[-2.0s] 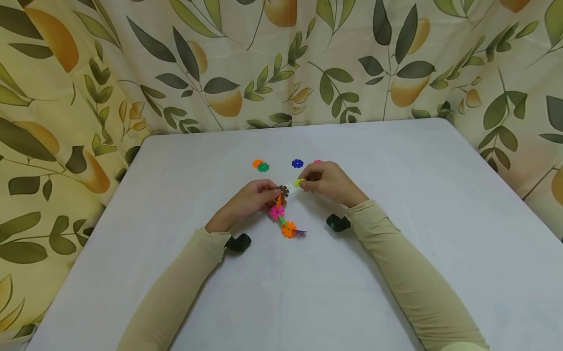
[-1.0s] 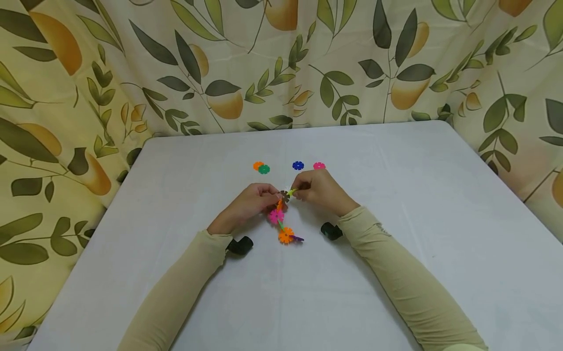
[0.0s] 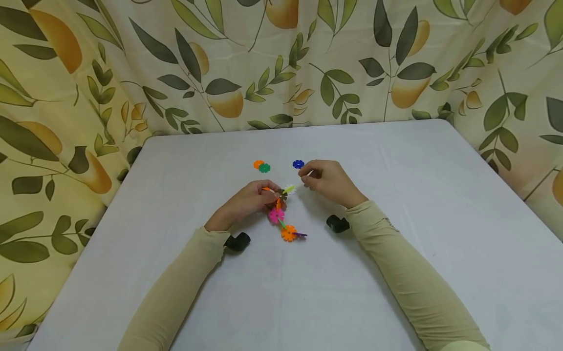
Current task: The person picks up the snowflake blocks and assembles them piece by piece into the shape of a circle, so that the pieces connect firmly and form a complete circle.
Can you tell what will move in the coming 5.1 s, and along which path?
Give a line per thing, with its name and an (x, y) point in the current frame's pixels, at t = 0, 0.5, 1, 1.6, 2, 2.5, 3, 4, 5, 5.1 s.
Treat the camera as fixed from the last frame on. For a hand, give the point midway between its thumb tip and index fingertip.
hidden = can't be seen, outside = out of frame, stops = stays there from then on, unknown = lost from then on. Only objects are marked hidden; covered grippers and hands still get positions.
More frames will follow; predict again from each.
multicolored chain of snowflake blocks: (277, 215) (274, 218) (261, 219) (248, 222) (250, 224) (254, 222) (254, 220) (255, 220) (260, 227) (260, 227)
yellow snowflake block: (289, 190) (282, 192) (267, 192) (254, 194) (255, 196) (262, 195) (267, 194) (268, 194) (263, 200) (262, 200)
orange snowflake block: (267, 189) (267, 189) (266, 190) (263, 191) (272, 195) (280, 186) (275, 189) (274, 190) (269, 192) (269, 192)
left hand: (291, 195) (285, 194) (275, 193) (263, 195) (265, 197) (271, 196) (274, 195) stops
right hand: (312, 179) (321, 174) (306, 177) (275, 191) (281, 196) (288, 183) (284, 185) (283, 185) (324, 182) (324, 184)

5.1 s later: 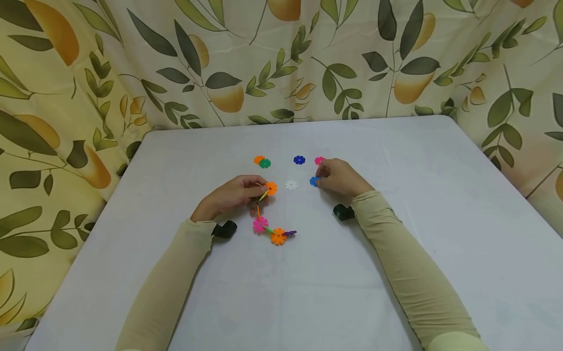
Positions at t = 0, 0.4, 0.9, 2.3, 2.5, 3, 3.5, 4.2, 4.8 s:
light blue snowflake block: (314, 181) (316, 180) (306, 178) (282, 187) (282, 186) (281, 185) (280, 187) stops
right hand: (326, 180) (327, 179) (317, 180) (294, 191) (294, 190) (299, 179) (301, 184) (309, 182) (301, 182)

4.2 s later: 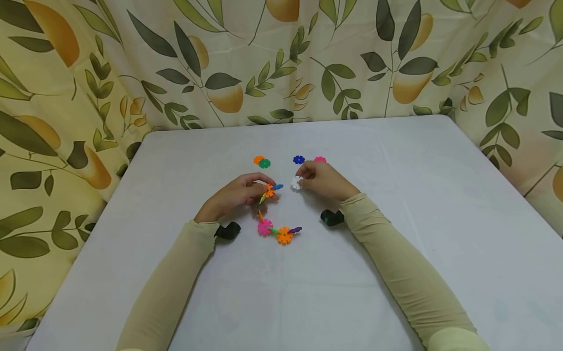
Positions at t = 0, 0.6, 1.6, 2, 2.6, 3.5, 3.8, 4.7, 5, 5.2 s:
multicolored chain of snowflake blocks: (264, 224) (263, 225) (262, 226) (263, 225) (259, 223) (251, 226) stops
yellow snowflake block: (262, 199) (261, 199) (260, 203) (260, 205) (259, 208) (252, 215) stops
orange snowflake block: (268, 191) (268, 194) (268, 197) (267, 198) (262, 200) (254, 205) stops
light blue snowflake block: (278, 187) (277, 188) (276, 190) (276, 190) (273, 191) (264, 198) (265, 198) (262, 196) stops
white snowflake block: (296, 182) (289, 185) (285, 187) (283, 187) (278, 187) (271, 193) (270, 192) (270, 190) stops
green snowflake block: (265, 164) (265, 164) (265, 164) (265, 164) (265, 164) (263, 165) (265, 164) (281, 182) stops
left hand: (281, 187) (282, 188) (286, 190) (286, 192) (282, 192) (276, 197) (275, 197) (276, 191) stops
right hand: (308, 181) (301, 182) (295, 184) (294, 185) (294, 173) (272, 159) (276, 164) (291, 177) stops

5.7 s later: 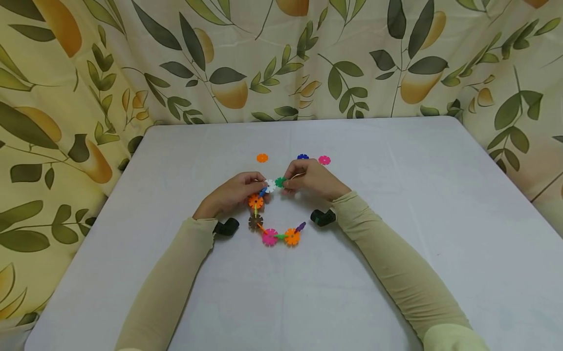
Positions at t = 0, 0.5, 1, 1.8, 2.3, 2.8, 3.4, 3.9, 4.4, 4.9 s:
multicolored chain of snowflake blocks: (256, 222) (256, 223) (258, 223) (257, 223) (257, 227) (261, 227) (262, 228) stops
yellow snowflake block: (256, 212) (256, 212) (256, 212) (255, 212) (255, 216) (258, 217) (259, 218) (262, 221) stops
orange snowflake block: (255, 202) (255, 203) (255, 202) (253, 203) (252, 206) (255, 207) (256, 208) (257, 211) stops
white snowflake block: (270, 185) (270, 187) (269, 187) (266, 187) (265, 190) (265, 189) (267, 190) (266, 193) stops
orange snowflake block: (262, 158) (262, 158) (262, 158) (262, 158) (262, 158) (261, 157) (270, 158) (280, 166) (292, 175) (292, 180)
right hand: (293, 183) (291, 188) (289, 188) (287, 178) (277, 156) (271, 160) (277, 163) (289, 170) (302, 172) (300, 179)

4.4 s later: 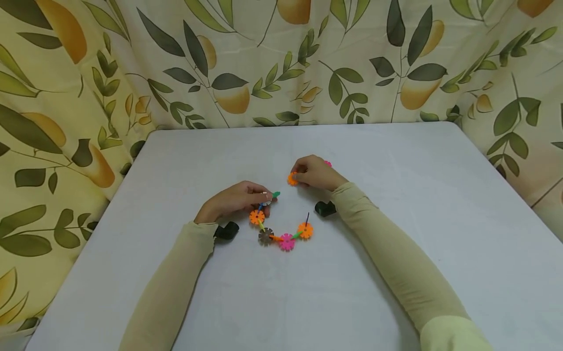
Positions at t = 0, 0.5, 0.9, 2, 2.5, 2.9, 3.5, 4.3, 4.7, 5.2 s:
orange snowflake block: (293, 179) (293, 185) (286, 188) (286, 189) (293, 185) (285, 190) stops
right hand: (303, 177) (301, 183) (295, 186) (295, 188) (300, 181) (295, 188) (291, 189) (293, 184) (316, 163) (334, 159)

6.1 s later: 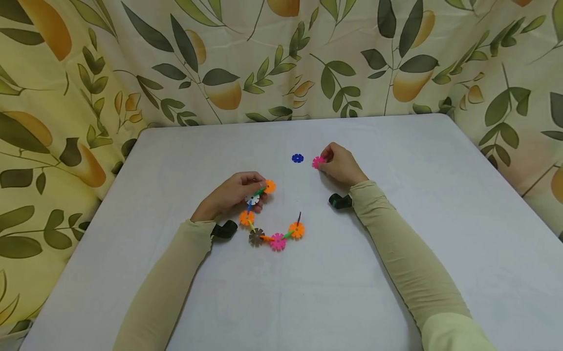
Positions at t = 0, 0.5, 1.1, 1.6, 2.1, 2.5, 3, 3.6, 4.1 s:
pink snowflake block: (318, 163) (294, 172) (281, 185) (276, 187) (274, 187) (274, 184) (275, 187) stops
right hand: (331, 162) (306, 174) (296, 187) (291, 189) (288, 190) (289, 184) (306, 156) (307, 158) (310, 164)

